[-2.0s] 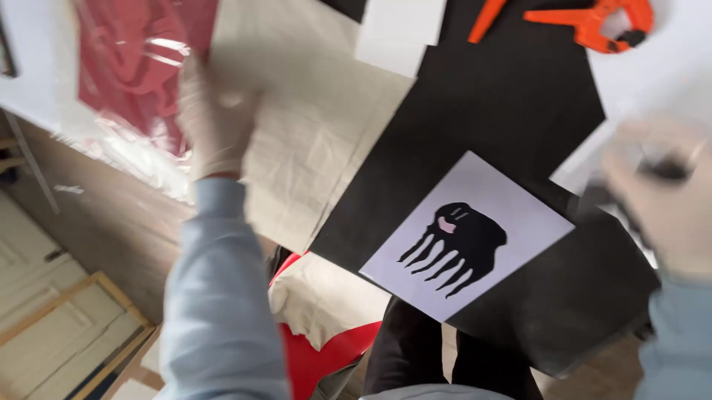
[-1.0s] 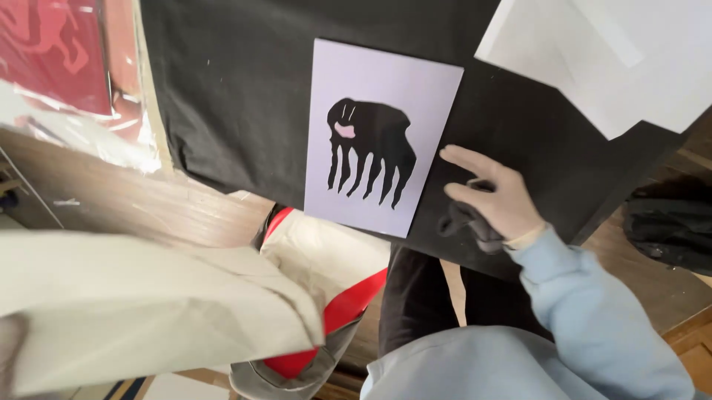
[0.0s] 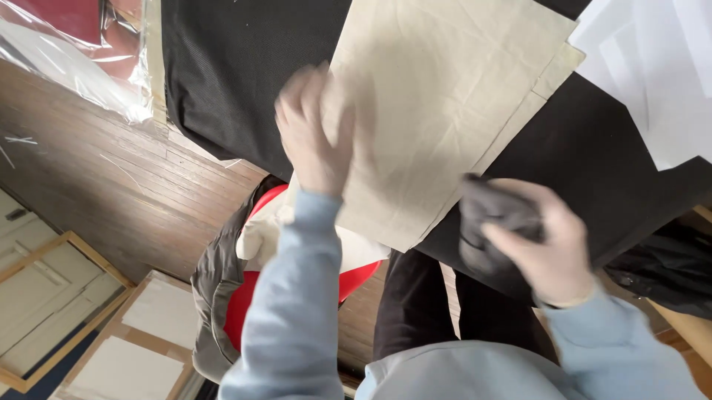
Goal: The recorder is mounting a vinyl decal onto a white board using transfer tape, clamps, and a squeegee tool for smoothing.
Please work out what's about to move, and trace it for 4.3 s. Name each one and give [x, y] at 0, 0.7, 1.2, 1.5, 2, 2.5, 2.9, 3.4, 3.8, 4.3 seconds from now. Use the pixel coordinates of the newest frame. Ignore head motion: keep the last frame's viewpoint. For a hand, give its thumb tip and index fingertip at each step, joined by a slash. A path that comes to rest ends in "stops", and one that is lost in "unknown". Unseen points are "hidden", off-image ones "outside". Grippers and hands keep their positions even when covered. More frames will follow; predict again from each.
dark gray rag: [498, 228] [407, 117] [416, 85] [446, 85] [425, 159] [475, 128] [479, 106] [457, 222] [427, 224] [472, 170]
left hand: [354, 114]/[332, 78] [412, 216]/[395, 182] [410, 215]/[395, 181] [408, 210]/[391, 174] [409, 207]/[391, 176] [399, 148]/[402, 119] [400, 75]/[433, 30] [403, 55]/[442, 28] [413, 46]/[454, 17] [417, 52]/[441, 31]
right hand: [493, 226]/[499, 185] [386, 131]/[356, 122] [390, 102]/[365, 91] [416, 102]/[396, 85] [398, 163]/[381, 145] [465, 132]/[441, 124] [444, 139]/[412, 131] [436, 251]/[415, 247] [387, 249]/[374, 243] [404, 156]/[398, 135]

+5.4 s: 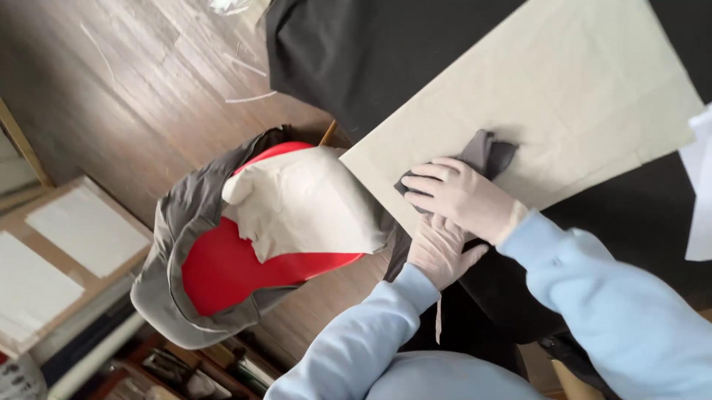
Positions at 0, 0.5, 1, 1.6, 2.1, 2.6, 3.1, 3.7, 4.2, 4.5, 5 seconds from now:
folded beige cloth: [528, 117] [528, 117] [528, 117] [528, 117] [528, 117] [510, 118] [538, 185] [345, 21] outside [378, 1] [378, 1]
dark gray rag: [467, 167] [467, 133] [576, 9] [613, 12] [596, 144] [629, 245] [617, 249] [620, 255] [634, 265] [648, 312] [648, 312]
lavender board with black creature decal: hidden hidden hidden hidden hidden hidden [583, 139] [583, 139] [583, 139] [583, 139] [558, 215]
left hand: [483, 250]/[466, 200] [482, 251]/[465, 202] [480, 250]/[466, 195] [475, 250]/[460, 195] [472, 245]/[461, 193] [468, 104]/[458, 34] [483, 181]/[506, 172] outside outside [415, 137]/[422, 95] [437, 190]/[427, 149]
right hand: [430, 207]/[408, 192] [419, 164]/[396, 150] [543, 31]/[515, 18] [591, 30]/[571, 0] [583, 142]/[578, 116] [634, 265]/[660, 238] [593, 255]/[644, 236] [597, 261]/[644, 242] [615, 267]/[660, 253] [551, 263]/[568, 237] [533, 273]/[537, 249]

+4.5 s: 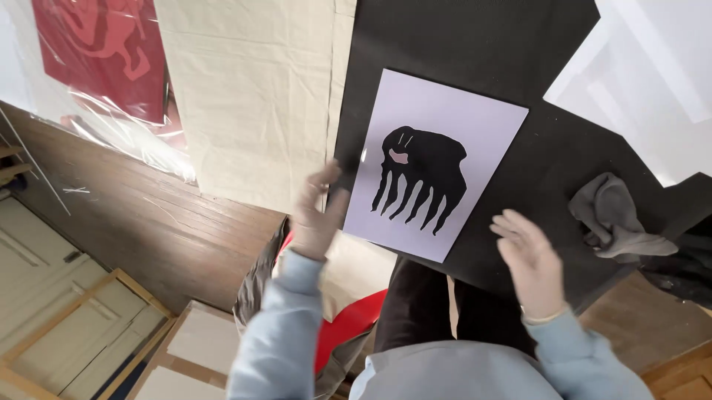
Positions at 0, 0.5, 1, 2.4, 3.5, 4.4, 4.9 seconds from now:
lavender board with black creature decal: [429, 166] [448, 226] [456, 306] outside outside hidden hidden
left hand: [342, 189]/[328, 159] [383, 221]/[357, 194] [366, 249]/[361, 222] outside outside outside outside
right hand: [506, 242]/[512, 211] [493, 258]/[495, 230] [520, 308]/[515, 271] outside outside outside outside

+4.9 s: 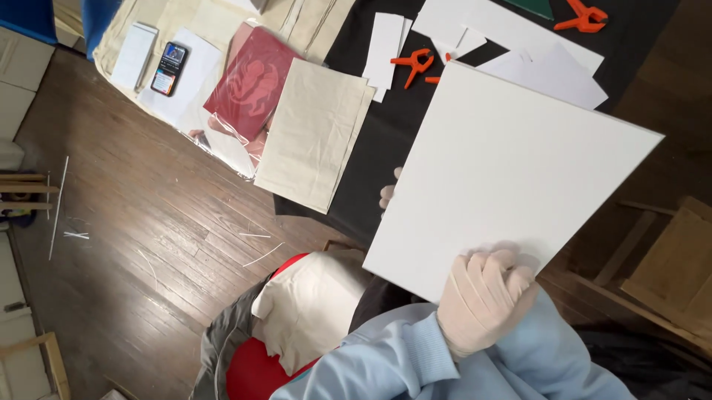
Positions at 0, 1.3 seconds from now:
lavender board with black creature decal: [495, 183] [438, 151]
left hand: [524, 281]/[520, 270] [366, 193]/[361, 155]
right hand: [447, 172]/[416, 159] [516, 183]/[516, 156]

